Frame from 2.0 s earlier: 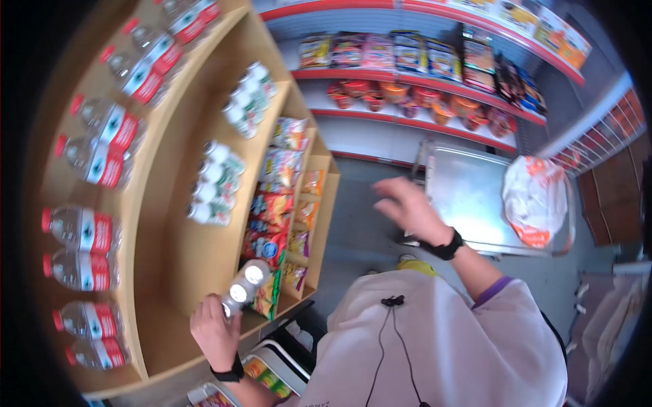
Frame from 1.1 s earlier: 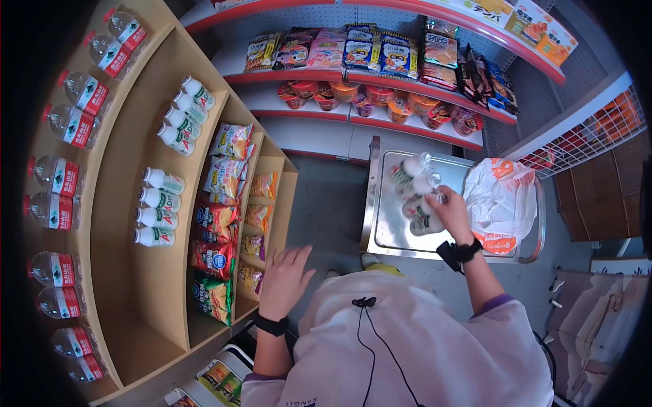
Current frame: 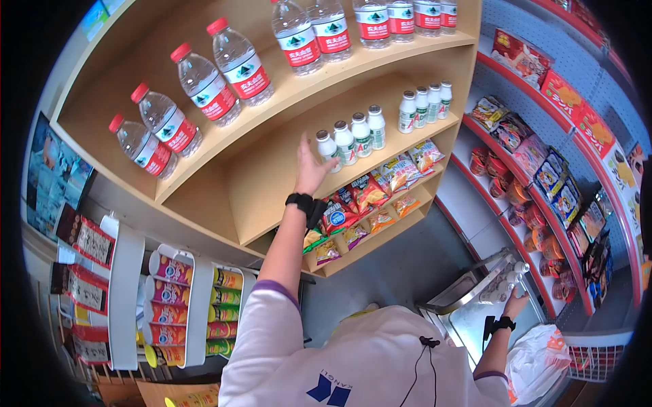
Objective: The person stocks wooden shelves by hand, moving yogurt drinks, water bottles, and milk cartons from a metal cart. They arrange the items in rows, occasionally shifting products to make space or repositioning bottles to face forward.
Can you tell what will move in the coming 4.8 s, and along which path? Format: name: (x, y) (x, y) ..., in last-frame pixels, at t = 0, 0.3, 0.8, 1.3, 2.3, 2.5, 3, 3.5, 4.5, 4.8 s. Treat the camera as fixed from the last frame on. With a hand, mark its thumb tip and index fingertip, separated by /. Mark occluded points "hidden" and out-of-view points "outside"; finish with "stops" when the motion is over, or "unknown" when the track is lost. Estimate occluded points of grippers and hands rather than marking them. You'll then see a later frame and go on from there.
four-pack of white yogurt drinks: (351, 139) (351, 138) (418, 265) (485, 323) (519, 295) (519, 292) (514, 295) stops
four-pack of white yogurt drinks: (425, 107) (425, 107) (425, 107) (425, 107) (425, 107) (425, 107) (425, 107) (426, 106) (450, 289) (462, 307)
left hand: (337, 159)/(310, 131) (343, 149)/(329, 140) (393, 268)/(399, 244) (469, 322)/(487, 297) (439, 338)/(455, 322) (442, 336)/(457, 321) (417, 248)/(421, 217) (419, 116)/(386, 92) (421, 284)/(432, 263) (444, 303)/(459, 281)
right hand: (515, 286)/(526, 291) (525, 319)/(539, 319) (461, 309)/(482, 275) (484, 347)/(496, 327) (516, 296)/(520, 303) (512, 294)/(519, 301) (522, 297)/(535, 293) (500, 353)/(513, 346) (459, 323)/(482, 289) (464, 332)/(474, 311)

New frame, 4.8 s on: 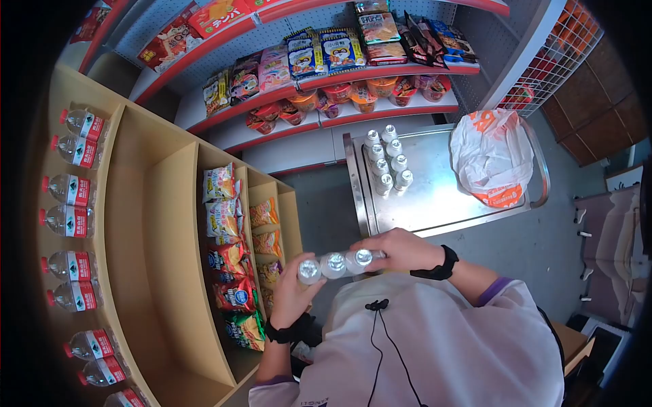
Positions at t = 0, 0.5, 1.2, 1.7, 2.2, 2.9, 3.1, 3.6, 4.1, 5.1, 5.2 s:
four-pack of white yogurt drinks: (341, 265) (448, 158) (420, 146) (413, 152) stops
pair of red-capped water bottles: (122, 400) (122, 400) (122, 400) (122, 400) outside outside outside (326, 258) (414, 211) (406, 201) (403, 200)
left hand: (325, 282)/(311, 256) (350, 273)/(347, 252) (338, 305)/(326, 291) (160, 402)/outside unknown
right hand: (370, 275)/(355, 252) (464, 169)/(467, 162) (423, 172)/(422, 170) (419, 149)/(436, 137) (364, 128)/(372, 112) (419, 147)/(420, 132) (428, 147)/(429, 134) (408, 265)/(393, 219) (425, 226)/(428, 198) (412, 214)/(413, 187) (416, 215)/(414, 189)

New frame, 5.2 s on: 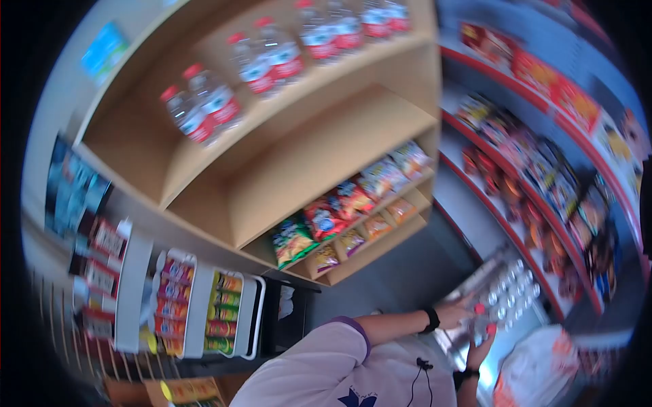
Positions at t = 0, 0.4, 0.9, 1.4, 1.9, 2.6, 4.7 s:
pair of red-capped water bottles: (202, 107) (202, 107) (206, 102) (208, 102) (425, 269) (494, 358) (498, 343)
left hand: (458, 320)/(475, 311) (226, 112)/(199, 108) (205, 69)/(191, 85) (197, 75)/(183, 85) (431, 265)/(437, 244) (497, 369)/(509, 355) (263, 27)/(248, 27)
right hand: (471, 337)/(492, 324) (452, 355)/(461, 343) (444, 331)/(446, 322) (445, 342)/(448, 337) (439, 334)/(477, 304) (482, 367)/(503, 360) (528, 403)/(542, 406)

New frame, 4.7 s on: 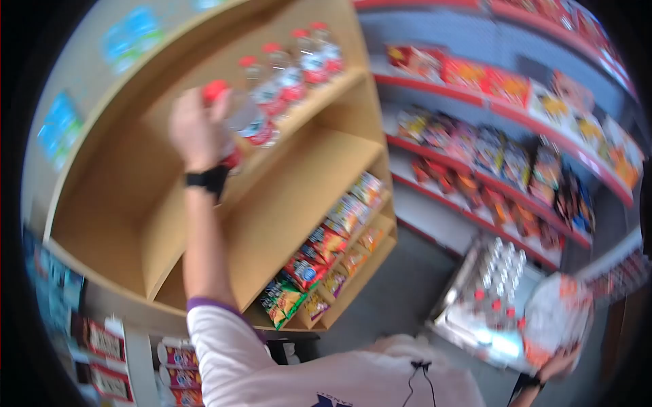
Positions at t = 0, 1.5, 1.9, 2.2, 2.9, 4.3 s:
pair of red-capped water bottles: (236, 124) (472, 320) (464, 309) (472, 319) stops
pair of red-capped water bottles: (275, 81) (275, 81) (275, 81) (275, 81) (282, 82) (501, 349)
left hand: (223, 92)/(208, 93) (471, 325)/(474, 322) (471, 322)/(474, 317) (428, 249)/(426, 237) (286, 48)/(271, 42) (515, 354)/(523, 353)
right hand: (563, 345)/(577, 340) (478, 332)/(493, 316) (475, 333)/(490, 316) (501, 340)/(510, 323) (502, 365)/(513, 355) (508, 360)/(522, 344)

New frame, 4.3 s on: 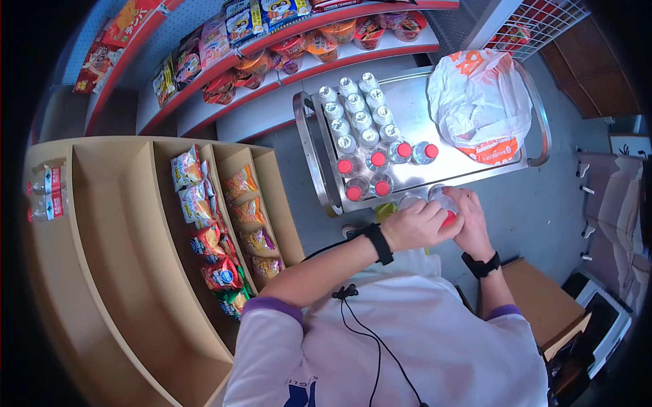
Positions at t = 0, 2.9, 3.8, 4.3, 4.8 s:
pair of red-capped water bottles: (428, 207) (422, 182) stops
pair of red-capped water bottles: (47, 193) (57, 181) (445, 241) (470, 157) (436, 146)
right hand: (444, 220)/(446, 194) (450, 227)/(451, 224) (429, 266)/(456, 220) (461, 178)/(485, 163) (436, 165)/(455, 146)

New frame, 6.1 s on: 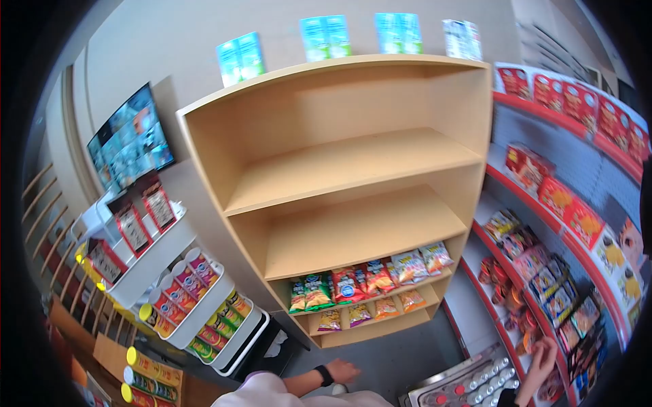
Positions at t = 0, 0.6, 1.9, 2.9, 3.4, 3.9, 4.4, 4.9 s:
pair of blue milk cartons: (240, 59) (240, 59) (240, 82) (253, 172) (257, 173) (251, 171) stops
left hand: (352, 382)/(360, 373) (276, 358)/(275, 348) (269, 344)/(265, 338) (271, 339)/(268, 332) (284, 325)/(284, 320) (290, 331)/(291, 324) (286, 340)/(285, 334) (286, 349)/(285, 343)
right hand: (540, 350)/(545, 342) (241, 95)/(246, 78) (205, 59)/(197, 48) (250, 165)/(248, 152) (269, 174)/(279, 153) (260, 160)/(265, 144) (242, 163)/(244, 153) (244, 164)/(244, 156)

